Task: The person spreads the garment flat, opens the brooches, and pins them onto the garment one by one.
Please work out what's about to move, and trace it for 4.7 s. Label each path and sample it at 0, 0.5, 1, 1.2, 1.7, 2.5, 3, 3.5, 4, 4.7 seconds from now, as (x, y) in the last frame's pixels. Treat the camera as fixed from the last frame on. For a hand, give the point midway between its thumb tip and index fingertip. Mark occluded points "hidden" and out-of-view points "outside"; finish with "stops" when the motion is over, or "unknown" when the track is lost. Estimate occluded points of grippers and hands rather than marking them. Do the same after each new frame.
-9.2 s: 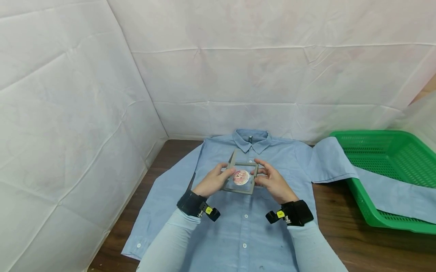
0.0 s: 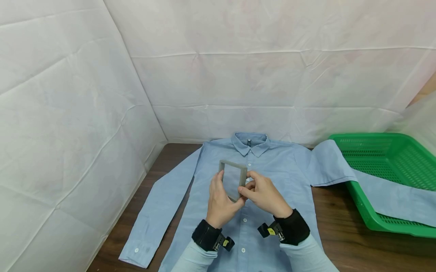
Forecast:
grey square clear display case: (233, 179) (220, 174) (192, 164) (178, 159) (162, 158) (158, 165) (155, 167) (153, 166) (153, 166) (150, 168)
left hand: (232, 183) (219, 177) (190, 167) (176, 162) (159, 161) (155, 171) (154, 173) (153, 172) (156, 170) (230, 186)
right hand: (239, 185) (238, 183) (242, 181) (248, 179) (273, 188) (270, 194) (271, 193) (269, 195) (269, 195) (265, 188)

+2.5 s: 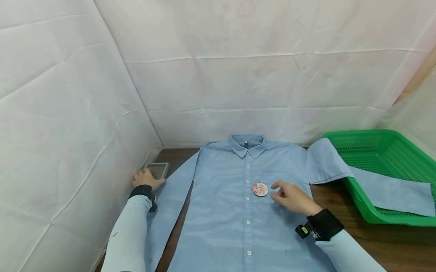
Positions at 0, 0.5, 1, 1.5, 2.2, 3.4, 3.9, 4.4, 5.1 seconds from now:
round pink pin badge: (260, 190) (260, 190) (260, 190) (260, 190) (259, 189) (259, 188) (260, 189) (260, 179) (268, 161)
left hand: (153, 177) (152, 179) (152, 178) (154, 176) (231, 188) (253, 198) stops
right hand: (271, 193) (272, 193) (270, 195) (271, 195) (266, 188) (258, 191) (259, 191) (257, 179) (268, 161)

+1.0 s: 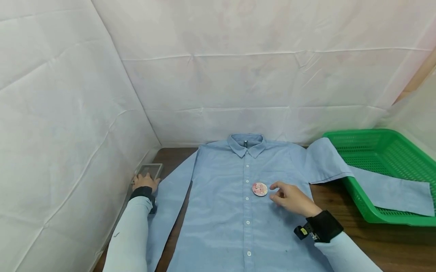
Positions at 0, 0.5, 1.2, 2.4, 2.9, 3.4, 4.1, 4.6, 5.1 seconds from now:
round pink pin badge: (260, 189) (260, 189) (259, 189) (259, 188) (260, 189) (260, 179) (268, 160) (273, 159) (268, 163)
left hand: (150, 178) (152, 176) (231, 188) (253, 198) (253, 197) (253, 197) (254, 198) (257, 182) (261, 162)
right hand: (270, 195) (270, 195) (266, 187) (258, 191) (259, 191) (257, 179) (268, 161) (274, 158) (270, 160)

